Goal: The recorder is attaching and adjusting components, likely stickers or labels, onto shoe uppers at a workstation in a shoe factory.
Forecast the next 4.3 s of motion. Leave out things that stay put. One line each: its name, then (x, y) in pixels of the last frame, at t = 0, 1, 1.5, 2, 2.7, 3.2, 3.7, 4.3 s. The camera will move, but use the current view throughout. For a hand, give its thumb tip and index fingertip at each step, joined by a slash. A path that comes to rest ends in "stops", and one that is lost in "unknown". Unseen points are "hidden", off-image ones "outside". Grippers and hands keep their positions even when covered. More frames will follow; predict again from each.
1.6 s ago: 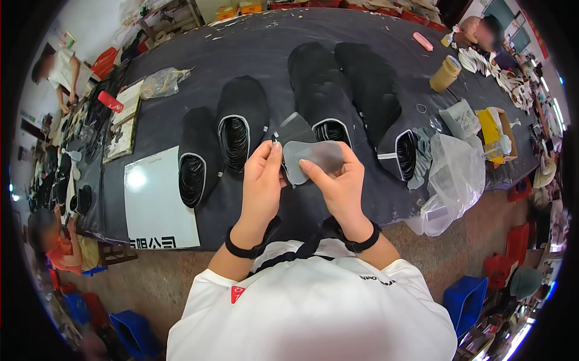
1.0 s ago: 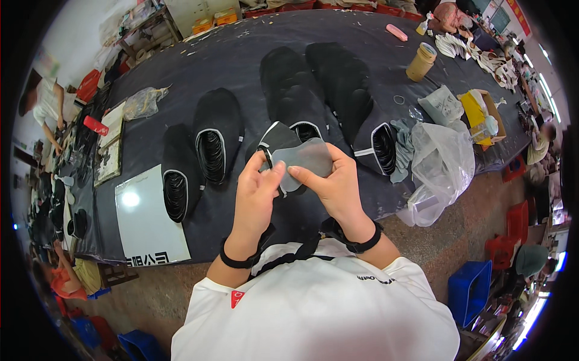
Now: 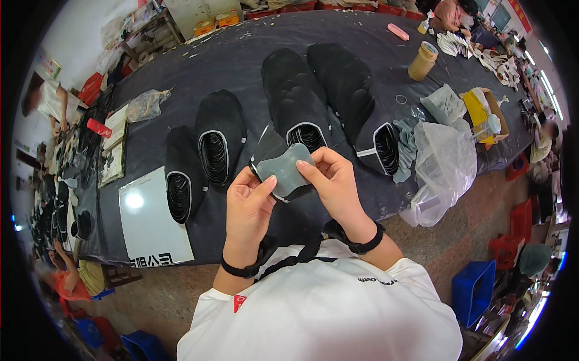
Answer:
black shoe upper with grey trim: (271, 149) (293, 165) (313, 210) (317, 217) (313, 202) (333, 194) (362, 182) (346, 188)
grey heel patch: (284, 169) (289, 181) (304, 177) (312, 172) (301, 185) (319, 187) (360, 200) (348, 209)
left hand: (272, 177)/(271, 164) (279, 182)/(284, 172) (303, 198)/(305, 182) (306, 191)/(306, 187) (290, 185)/(296, 179) (313, 187)/(322, 176) (350, 203)/(356, 187) (342, 215)/(343, 198)
right hand: (301, 164)/(305, 168) (304, 175)/(308, 155) (324, 165)/(321, 156) (328, 197)/(326, 183) (362, 167)/(356, 170) (431, 211)/(431, 212) (401, 193)/(400, 186) (361, 192)/(363, 194)

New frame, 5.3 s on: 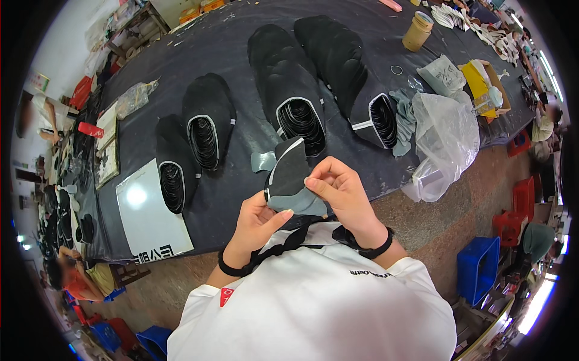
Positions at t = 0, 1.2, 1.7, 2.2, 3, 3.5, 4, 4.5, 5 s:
black shoe upper with grey trim: (289, 173) (310, 160) (324, 167) (310, 169) (290, 161) (268, 159) (296, 106) (290, 98) (295, 93)
grey heel patch: (297, 202) (316, 175) (324, 194) (309, 188) (289, 183) (285, 169) hidden hidden hidden
left hand: (288, 212)/(291, 192) (312, 185)/(312, 161) (300, 165)/(322, 168) (322, 200)/(313, 169) (303, 203)/(287, 162) (300, 179)/(284, 154) (314, 159)/(321, 137) (307, 144)/(306, 121) (312, 146)/(292, 106)
right hand: (308, 180)/(313, 180) (343, 161)/(332, 161) (320, 182)/(314, 173) (314, 163)/(303, 175) (302, 178)/(300, 183) (308, 187)/(310, 184) (333, 206)/(337, 202) (336, 208)/(338, 202) (379, 149)/(397, 122)

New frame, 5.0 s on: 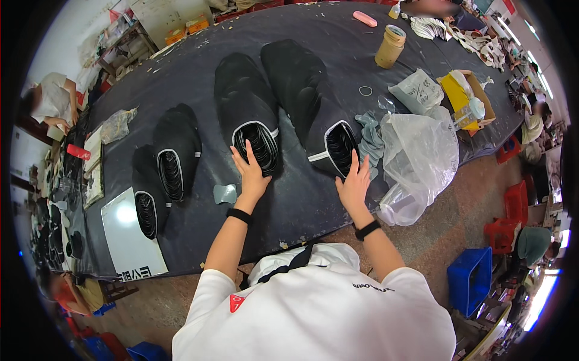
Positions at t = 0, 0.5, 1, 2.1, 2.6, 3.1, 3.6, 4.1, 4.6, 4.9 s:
black shoe upper with grey trim: (175, 147) (175, 147) (175, 147) (175, 147) (175, 147) (175, 147) (175, 147) (184, 192) (190, 194) (195, 189)
grey heel patch: (224, 193) (224, 193) (233, 198) (198, 222) (194, 220) (190, 223) (207, 218) (186, 215) (174, 218) (185, 213)
left hand: (271, 178)/(248, 140) (267, 174)/(239, 147) (238, 199)/(234, 195) (199, 216)/(203, 218) (197, 222)/(200, 222) (189, 219)/(192, 219) (200, 217)/(184, 200) (172, 202)/(176, 208) (162, 208)/(169, 211) (176, 211)/(182, 203)
right hand: (341, 178)/(357, 150) (331, 182)/(346, 154) (278, 212)/(275, 194) (205, 229)/(201, 214) (207, 216)/(208, 213) (220, 226)/(211, 201) (216, 218)/(221, 216) (188, 214)/(193, 209) (178, 216)/(183, 209) (189, 211)/(194, 204)

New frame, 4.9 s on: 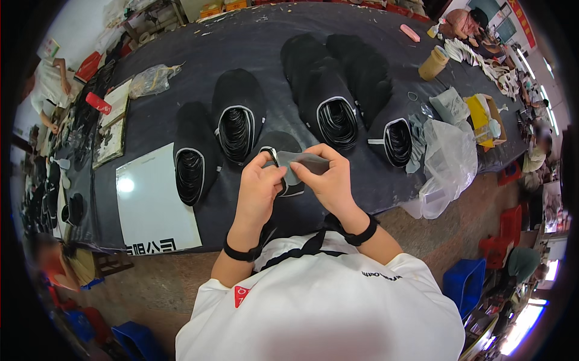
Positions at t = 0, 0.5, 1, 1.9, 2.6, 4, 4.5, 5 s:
black shoe upper with grey trim: (279, 149) (295, 142) (309, 152) (294, 221) (313, 220) (377, 192) (362, 165) (343, 160)
grey heel patch: (301, 164) (317, 159) (313, 159) (289, 184) (310, 190) (380, 186) (366, 186) (347, 173)
left hand: (279, 164)/(284, 156) (304, 165)/(301, 156) (298, 163)/(305, 164) (289, 201)/(288, 201) (306, 204)/(305, 200) (370, 182)/(370, 170) (357, 185)/(359, 169) (339, 175)/(341, 161)
right hand: (294, 166)/(301, 159) (315, 158)/(321, 134) (329, 155)/(322, 137) (306, 199)/(303, 189) (323, 196)/(325, 189) (391, 180)/(389, 176) (379, 175)/(383, 176) (364, 184)/(360, 189)

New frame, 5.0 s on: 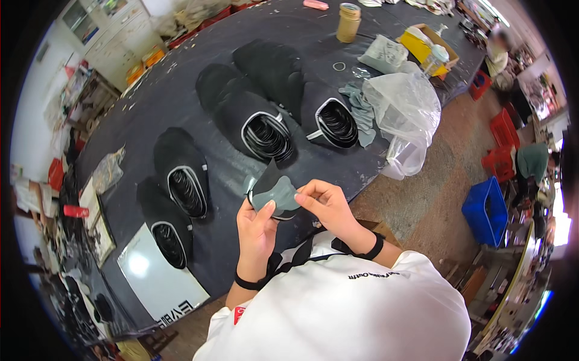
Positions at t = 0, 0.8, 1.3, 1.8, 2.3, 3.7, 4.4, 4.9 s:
black shoe upper with grey trim: (270, 183) (296, 199) (312, 198) (259, 148) (256, 122) (256, 130) (253, 121) (254, 131)
grey heel patch: (276, 196) (295, 206) (305, 186) hidden hidden hidden hidden hidden
left hand: (268, 203)/(267, 186) (275, 185)/(290, 182) (321, 200)/(312, 182) (305, 177)/(291, 148) (290, 161)/(292, 138) (258, 161)/(239, 153) (245, 131)/(216, 121) (253, 193)/(241, 185)
right hand: (297, 199)/(299, 204) (295, 179)/(311, 199) (311, 151)/(309, 177) (325, 174)/(321, 174) (363, 152)/(363, 145) (499, 245)/(536, 223) (284, 165)/(288, 150) (274, 199)/(271, 178)

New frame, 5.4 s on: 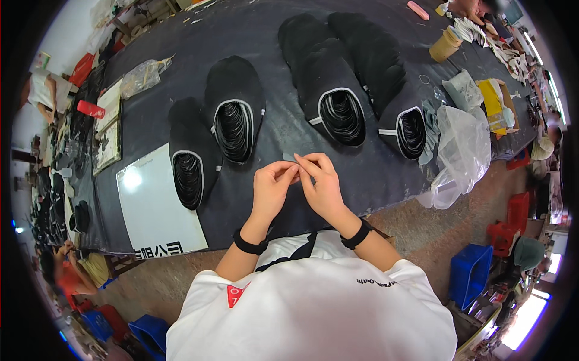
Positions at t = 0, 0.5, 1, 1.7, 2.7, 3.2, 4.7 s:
grey heel patch: (290, 159) (260, 198) (249, 205) (257, 204) (303, 189) (314, 176) (380, 171)
black shoe upper with grey trim: (234, 101) (234, 101) (234, 101) (234, 101) (234, 101) (249, 137) (329, 143)
left hand: (297, 168)/(300, 166) (269, 197)/(273, 198) (246, 207)/(251, 211) (246, 211)/(249, 212) (253, 179)/(246, 162) (244, 154)/(248, 155) (337, 172)/(337, 160)
right hand: (303, 170)/(299, 157) (277, 203)/(273, 191) (310, 179)/(311, 178) (288, 196)/(286, 194) (307, 191)/(314, 181) (310, 179)/(311, 171) (372, 163)/(363, 137)

